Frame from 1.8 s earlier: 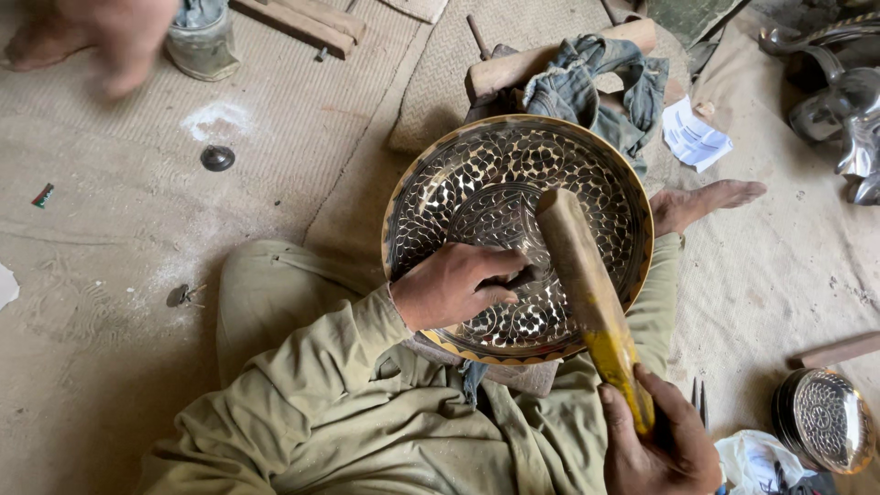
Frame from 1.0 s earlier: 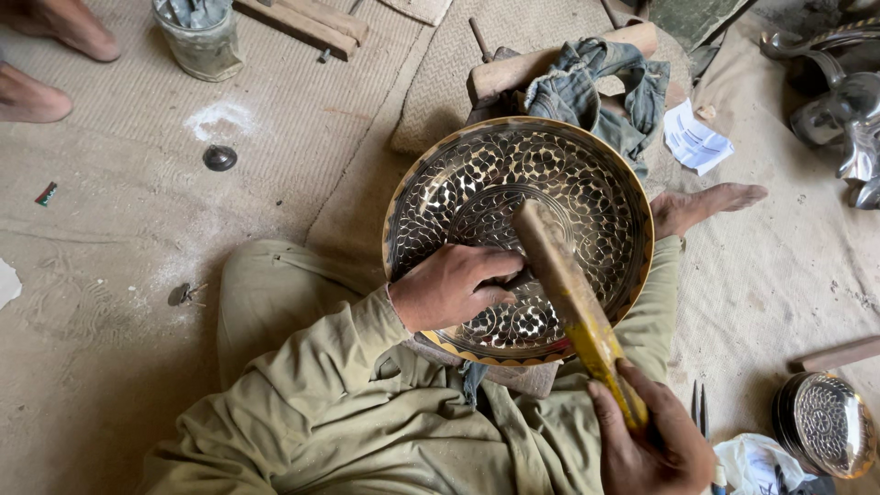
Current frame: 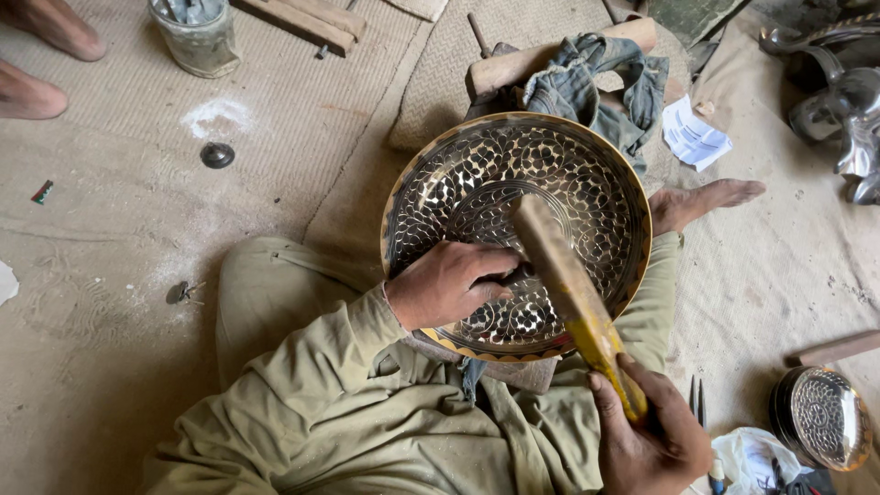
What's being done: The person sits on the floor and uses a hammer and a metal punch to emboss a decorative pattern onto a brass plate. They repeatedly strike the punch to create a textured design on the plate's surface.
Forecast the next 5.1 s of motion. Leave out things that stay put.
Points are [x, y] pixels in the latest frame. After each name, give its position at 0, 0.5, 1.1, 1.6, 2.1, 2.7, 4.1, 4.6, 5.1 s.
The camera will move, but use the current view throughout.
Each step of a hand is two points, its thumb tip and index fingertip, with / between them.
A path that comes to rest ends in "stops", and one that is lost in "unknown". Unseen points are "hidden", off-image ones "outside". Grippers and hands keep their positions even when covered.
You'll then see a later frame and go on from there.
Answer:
wooden mallet stick with yellow handle: [576, 302] [573, 308] [569, 308] [598, 328] [562, 301] [555, 299] [564, 299] [554, 303] [576, 296]
small metal punch: [517, 274] [514, 277] [510, 276] [503, 271] [498, 268] [493, 273] [499, 268] stops
left hand: [513, 300]/[522, 270] [513, 299]/[517, 269] [514, 297]/[520, 271] [501, 293]/[504, 265] stops
right hand: [599, 380]/[629, 364] [588, 387]/[616, 367] [590, 391]/[617, 371] [611, 401]/[644, 385] [587, 380]/[616, 362] [577, 380]/[602, 366] [591, 375]/[616, 364] [577, 379]/[602, 366] [597, 376]/[629, 365]

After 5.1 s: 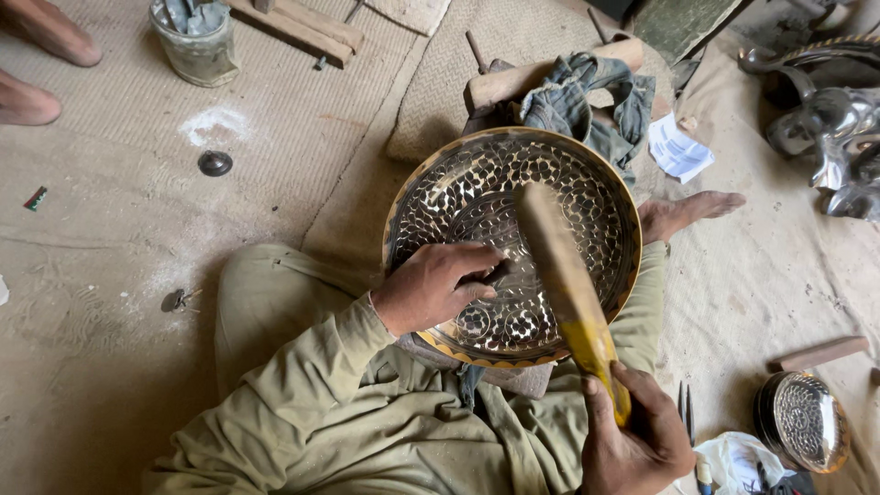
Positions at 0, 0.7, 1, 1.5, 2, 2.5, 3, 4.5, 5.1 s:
wooden mallet stick with yellow handle: [573, 298] [669, 401] outside [680, 466] [617, 438] [574, 311] [543, 306] [527, 290] [535, 302]
small metal punch: [496, 269] [418, 264] [411, 270] [427, 275] [472, 274] [484, 271] [477, 279] stops
left hand: [497, 296]/[505, 264] [434, 281]/[426, 269] [425, 296]/[425, 264] [438, 301]/[440, 273] [481, 293]/[477, 273] [485, 296]/[487, 266] [478, 303]/[477, 278] [478, 299]/[472, 284] [478, 299]/[471, 282]
right hand: [594, 375]/[624, 364] [639, 460]/[665, 434] [625, 441]/[654, 422] [595, 444]/[622, 432] [558, 439]/[577, 423] [561, 349]/[584, 328] [565, 349]/[575, 305] [570, 342]/[570, 310] [564, 350]/[567, 308]

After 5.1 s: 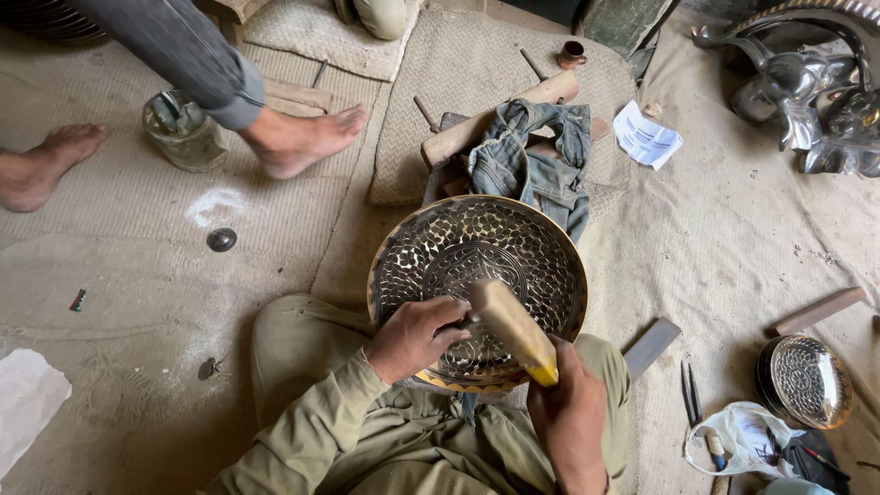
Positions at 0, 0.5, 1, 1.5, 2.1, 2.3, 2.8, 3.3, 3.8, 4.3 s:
wooden mallet stick with yellow handle: [517, 334] [504, 319] [499, 323] [501, 331] [504, 339] [521, 332] [494, 324] [508, 323] [501, 321] [528, 332]
left hand: [470, 335]/[462, 319] [468, 336]/[463, 323] [468, 333]/[471, 319] [470, 333]/[476, 305] [463, 329]/[461, 311] [460, 330]/[458, 310] [466, 334]/[465, 314] [464, 337]/[461, 319] stops
right hand: [546, 373]/[544, 337] [548, 368]/[549, 331] [542, 368]/[548, 331] [547, 376]/[544, 332] [541, 382]/[543, 338] [528, 371]/[539, 346] [539, 366]/[543, 330] [546, 367]/[551, 329] [547, 373]/[551, 332] [547, 375]/[555, 337]

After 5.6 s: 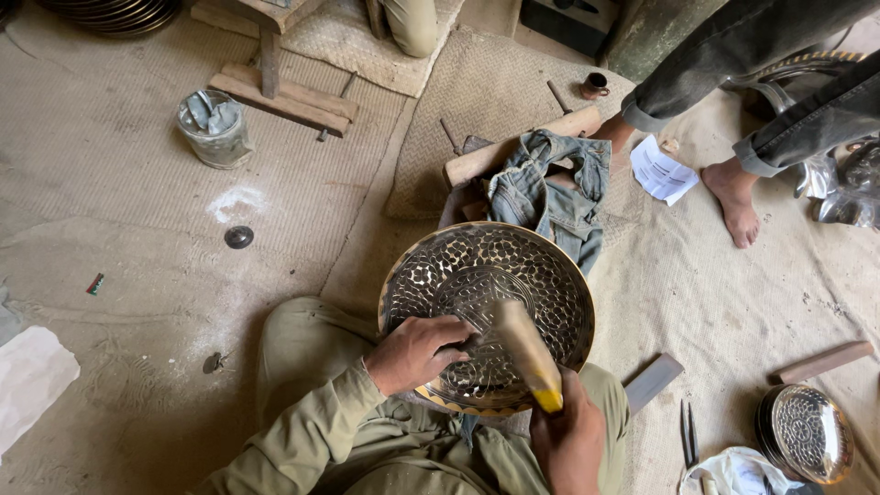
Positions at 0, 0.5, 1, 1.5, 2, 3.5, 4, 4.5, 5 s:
wooden mallet stick with yellow handle: [529, 356] [508, 354] [513, 363] [578, 375] [592, 366] [527, 354] [516, 354] [538, 346] [535, 348]
small metal punch: [469, 338] [439, 326] [405, 313] [367, 298] [367, 258] [478, 332] stops
large patterned black and brass plate: [485, 318] [485, 318] [485, 318] [486, 312] [494, 307] stops
left hand: [468, 360]/[469, 342] [468, 360]/[469, 341] [464, 356]/[469, 336] [392, 297]/[385, 299] [383, 264]/[378, 247] [480, 350]/[479, 331] stops
right hand: [547, 400]/[552, 375] [545, 406]/[553, 380] [548, 406]/[551, 384] [530, 394]/[542, 384] [542, 387]/[558, 376] [538, 421]/[559, 388] [541, 418]/[553, 386] stops

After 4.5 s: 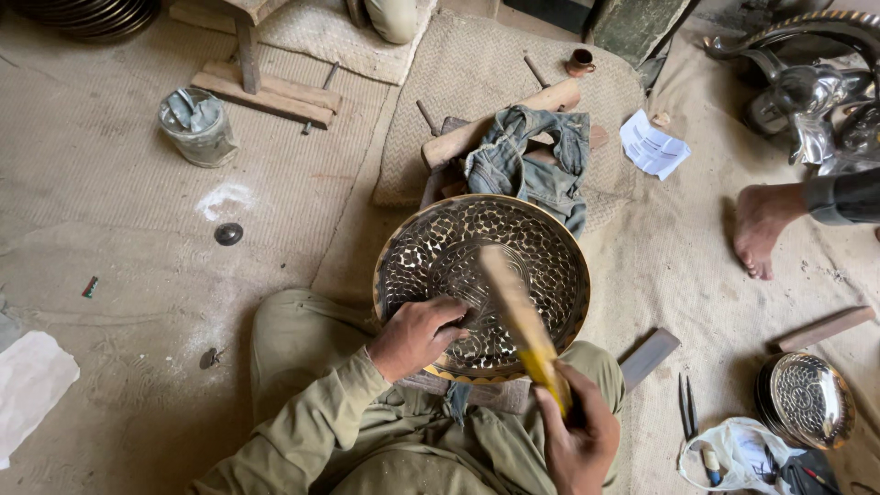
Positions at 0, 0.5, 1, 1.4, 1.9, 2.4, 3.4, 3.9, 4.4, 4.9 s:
wooden mallet stick with yellow handle: [525, 327] [523, 330] [502, 333] [538, 348] [509, 335] [516, 328] [505, 333] [532, 336] [523, 332] [537, 327]
right hand: [533, 392]/[554, 363] [530, 391]/[549, 364] [527, 393]/[545, 366] [516, 406]/[549, 360] [545, 389]/[550, 337] [545, 376]/[549, 332] [554, 377]/[554, 331] [552, 369]/[568, 336] [547, 373]/[556, 336] [553, 376]/[555, 335]

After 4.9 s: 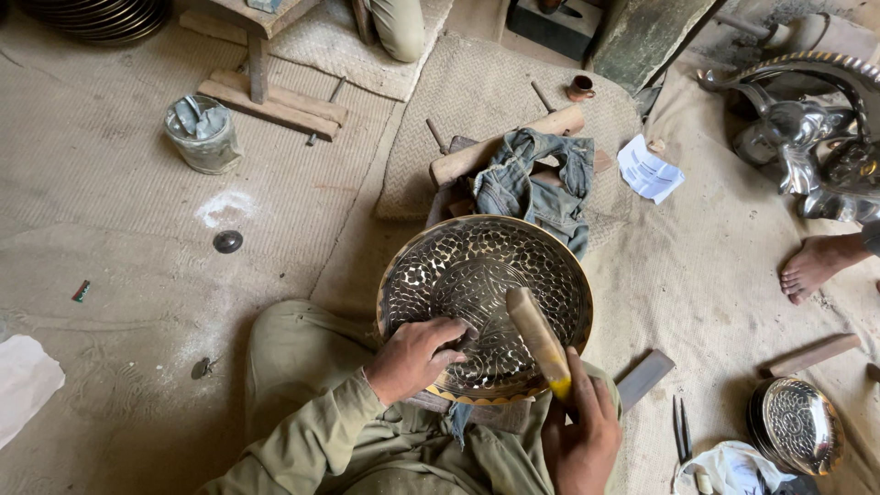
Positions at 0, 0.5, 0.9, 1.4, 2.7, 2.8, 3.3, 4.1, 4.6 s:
wooden mallet stick with yellow handle: [540, 344] [514, 348] [555, 349] [572, 349] [516, 353] [547, 338] [535, 343] [515, 354] [518, 349]

